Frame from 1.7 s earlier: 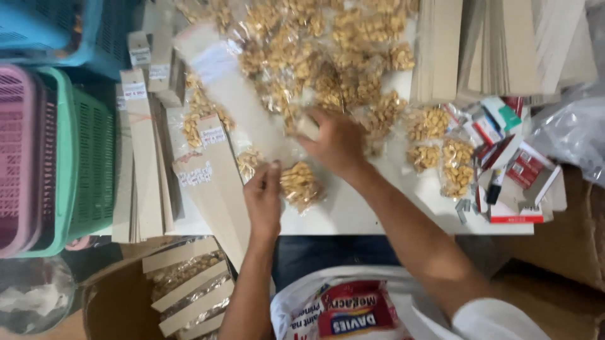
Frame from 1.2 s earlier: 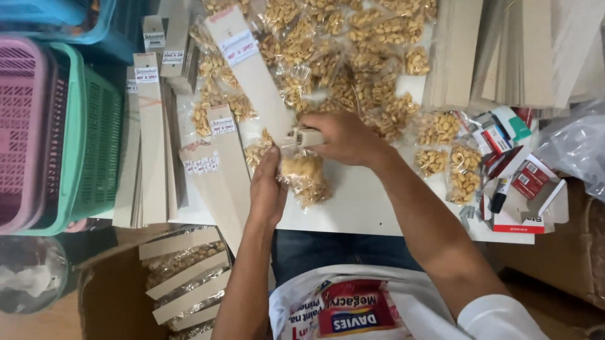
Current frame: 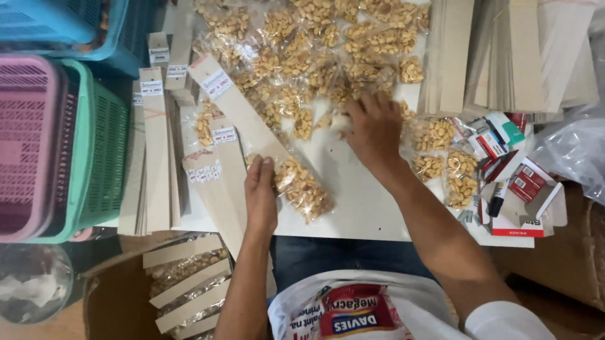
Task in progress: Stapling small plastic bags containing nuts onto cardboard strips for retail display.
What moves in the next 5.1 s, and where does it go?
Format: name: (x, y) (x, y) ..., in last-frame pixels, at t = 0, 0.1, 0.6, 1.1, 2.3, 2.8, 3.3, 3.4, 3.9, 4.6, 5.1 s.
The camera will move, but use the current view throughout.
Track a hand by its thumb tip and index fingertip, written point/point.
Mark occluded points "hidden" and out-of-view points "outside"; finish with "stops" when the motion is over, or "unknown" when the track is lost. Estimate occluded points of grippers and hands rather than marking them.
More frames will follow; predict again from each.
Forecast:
labeled cardboard strip with nut bags: (257, 135) (262, 136) (279, 128) (287, 141) (266, 156) (272, 149) (267, 153) (263, 154) (274, 149) (302, 146) (305, 142)
beige stapler: (344, 119) (350, 111) (305, 115) (309, 109) (326, 120) (289, 110) (305, 86) (304, 82) (288, 116) (325, 91) (310, 170)
small bag of nuts: (328, 121) (319, 111) (301, 163) (305, 175) hidden hidden hidden hidden hidden hidden hidden
small bag of nuts: hidden hidden hidden hidden (287, 148) (288, 168) (284, 170) (278, 168) (287, 161) hidden hidden
small bag of nuts: hidden hidden hidden hidden hidden hidden hidden hidden hidden (304, 93) (298, 139)
left hand: (268, 162)/(259, 158) (269, 161)/(263, 156) (284, 153)/(294, 155) (283, 171)/(294, 178) (260, 162)/(257, 157) (265, 157)/(277, 164) (259, 164)/(271, 170) (255, 162)/(251, 161) (258, 143)/(274, 139) (290, 152)/(303, 159) (282, 127)/(292, 124)
right hand: (348, 125)/(349, 113) (331, 125)/(334, 119) (286, 125)/(296, 120) (295, 115)/(303, 113) (304, 139)/(305, 131) (271, 115)/(280, 117) (285, 90)/(304, 94) (290, 89)/(308, 82) (275, 130)/(282, 115) (329, 89)/(332, 87) (301, 157)/(303, 154)

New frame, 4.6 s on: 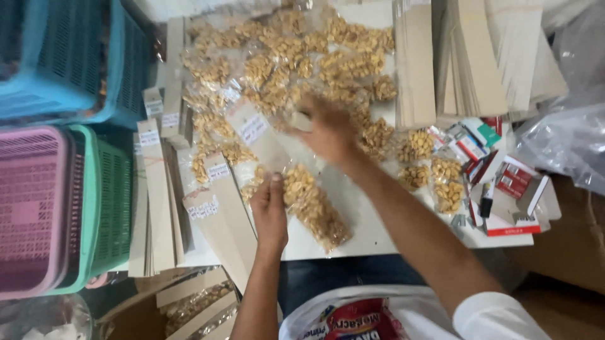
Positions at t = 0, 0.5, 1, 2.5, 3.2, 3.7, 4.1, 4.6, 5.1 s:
labeled cardboard strip with nut bags: (286, 174) (288, 170) (292, 175) (321, 194) (293, 182) (302, 185) (304, 176) (303, 174) (307, 182)
beige stapler: (302, 120) (294, 196) (308, 148) (352, 143) (298, 121) (309, 121) (319, 116) (325, 115) (316, 138)
small bag of nuts: (284, 125) (281, 168) (296, 176) hidden hidden hidden hidden hidden hidden
strip of staples: hidden hidden hidden hidden (448, 227) (359, 169) (303, 158) hidden hidden
left hand: (276, 181)/(289, 185) (264, 160)/(276, 155) (277, 162)/(287, 178) (310, 190)/(316, 182) (280, 173)/(284, 173) (281, 176)/(284, 178) (293, 173)/(302, 173) (288, 167)/(294, 184) (292, 163)/(298, 151)
right hand: (306, 119)/(310, 115) (284, 185)/(286, 182) (293, 147)/(295, 140) (453, 131)/(427, 119) (442, 235)/(443, 225) (368, 177)/(371, 170) (305, 164)/(307, 167) (350, 71)/(355, 54) (309, 114)/(304, 122)

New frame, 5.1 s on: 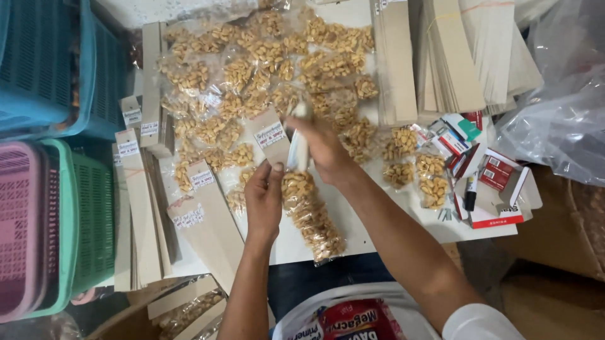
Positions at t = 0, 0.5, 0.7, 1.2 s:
labeled cardboard strip with nut bags: (293, 184) (305, 188) (305, 186) (285, 185)
beige stapler: (299, 140) (305, 113) (308, 111) (326, 109)
small bag of nuts: hidden hidden (283, 107) (281, 143)
left hand: (277, 166)/(283, 153) (290, 172)/(300, 181) (284, 167)/(294, 173) (257, 163)/(257, 157)
right hand: (290, 116)/(286, 124) (292, 100)/(284, 123) (289, 108)/(291, 120) (307, 115)/(313, 110)

